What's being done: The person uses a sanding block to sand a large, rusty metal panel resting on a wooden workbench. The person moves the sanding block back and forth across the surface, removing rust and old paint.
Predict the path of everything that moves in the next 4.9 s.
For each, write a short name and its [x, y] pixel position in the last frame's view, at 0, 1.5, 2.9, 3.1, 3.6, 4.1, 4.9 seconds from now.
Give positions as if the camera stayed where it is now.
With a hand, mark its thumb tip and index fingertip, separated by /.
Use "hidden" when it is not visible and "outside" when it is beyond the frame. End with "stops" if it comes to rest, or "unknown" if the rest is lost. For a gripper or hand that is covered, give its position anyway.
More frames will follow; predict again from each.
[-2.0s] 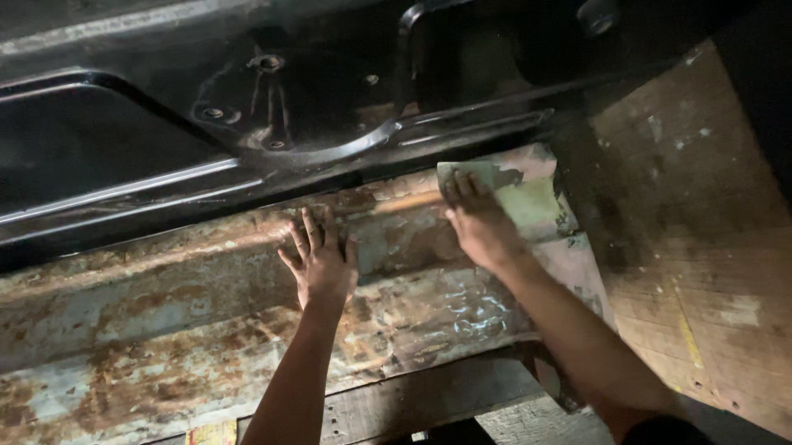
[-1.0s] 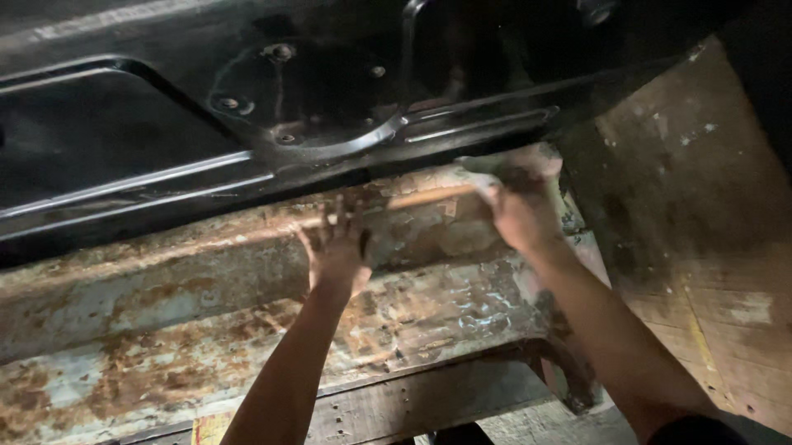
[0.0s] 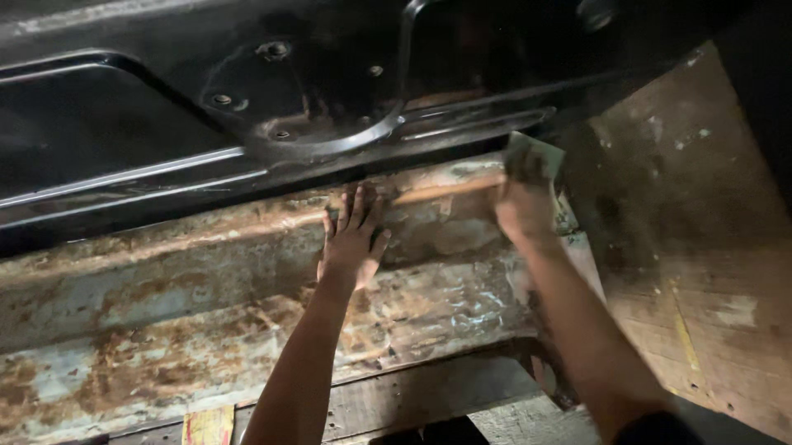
gray-green sandpaper sheet: [533, 157] [463, 189] [503, 192] [513, 178] [522, 157] [531, 147] [533, 142]
right hand: [489, 181]/[516, 142] [458, 225]/[458, 204] [515, 176]/[523, 161] [532, 169]/[536, 158] [474, 194]/[519, 155] [504, 166]/[518, 178] [505, 165]/[509, 171]

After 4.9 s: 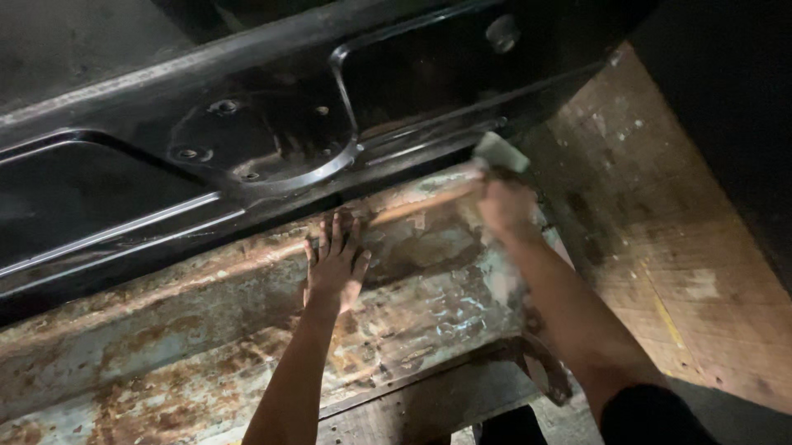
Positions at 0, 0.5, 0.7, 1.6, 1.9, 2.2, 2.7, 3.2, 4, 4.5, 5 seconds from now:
gray-green sandpaper sheet: [500, 156] [501, 153] [461, 169] [463, 168] [512, 156] [448, 174] [450, 176] [443, 179] [451, 193] [448, 181] [440, 180]
right hand: [478, 180]/[483, 185] [478, 168]/[488, 183] [442, 186]/[452, 193] [440, 196]/[445, 197] [479, 174]/[485, 173] [437, 190]/[441, 186] [435, 200]/[443, 203] [431, 203]/[438, 208] [435, 203]/[448, 204] [430, 199]/[442, 196] [424, 190]/[434, 193]

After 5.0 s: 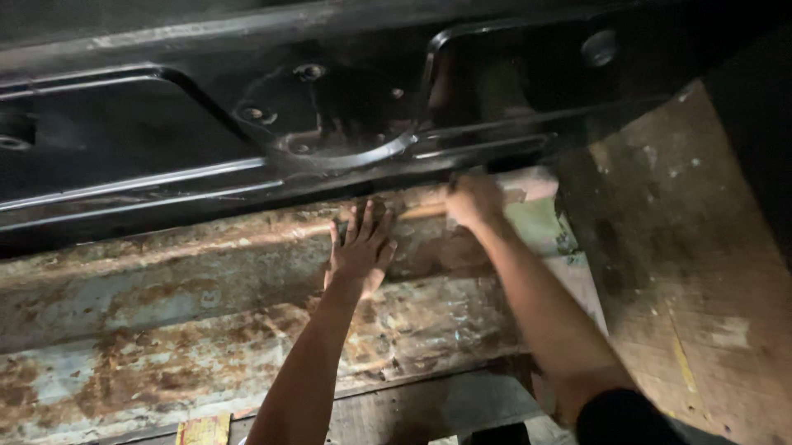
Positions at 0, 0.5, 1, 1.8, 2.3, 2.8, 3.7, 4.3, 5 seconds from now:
gray-green sandpaper sheet: [469, 182] [468, 182] [461, 180] [541, 166] [529, 166] [529, 165] [522, 162] [550, 201] [563, 202]
right hand: [452, 189]/[460, 193] [454, 194]/[459, 196] [441, 195]/[451, 202] [501, 177]/[514, 180] [494, 182]/[509, 185] [497, 176]/[506, 188] [489, 174]/[499, 192] [575, 197]/[561, 194] [582, 212]/[580, 198]

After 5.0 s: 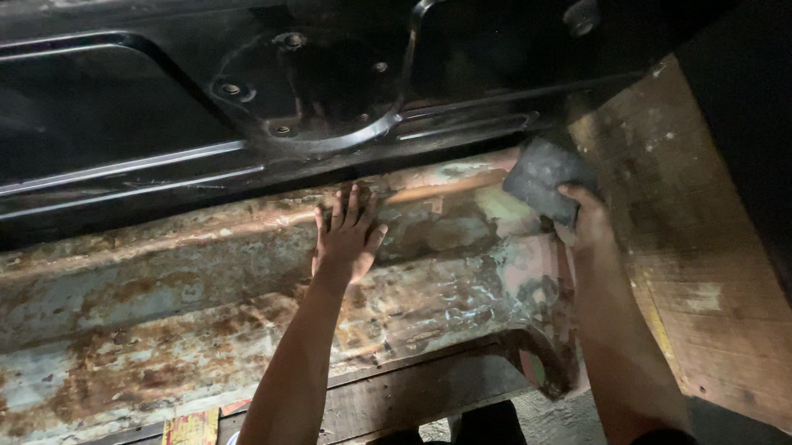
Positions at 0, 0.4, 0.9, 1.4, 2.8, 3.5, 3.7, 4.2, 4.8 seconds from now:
gray-green sandpaper sheet: [547, 180] [538, 178] [530, 172] [525, 177] [505, 192] [501, 166] [450, 175] [443, 174] [491, 164]
right hand: [565, 190]/[563, 176] [550, 192]/[553, 173] [541, 183]/[551, 171] [511, 192]/[524, 174] [502, 212]/[503, 192] [475, 194]/[475, 171] [448, 195]/[447, 162] [434, 200]/[435, 185] [475, 200]/[472, 184]

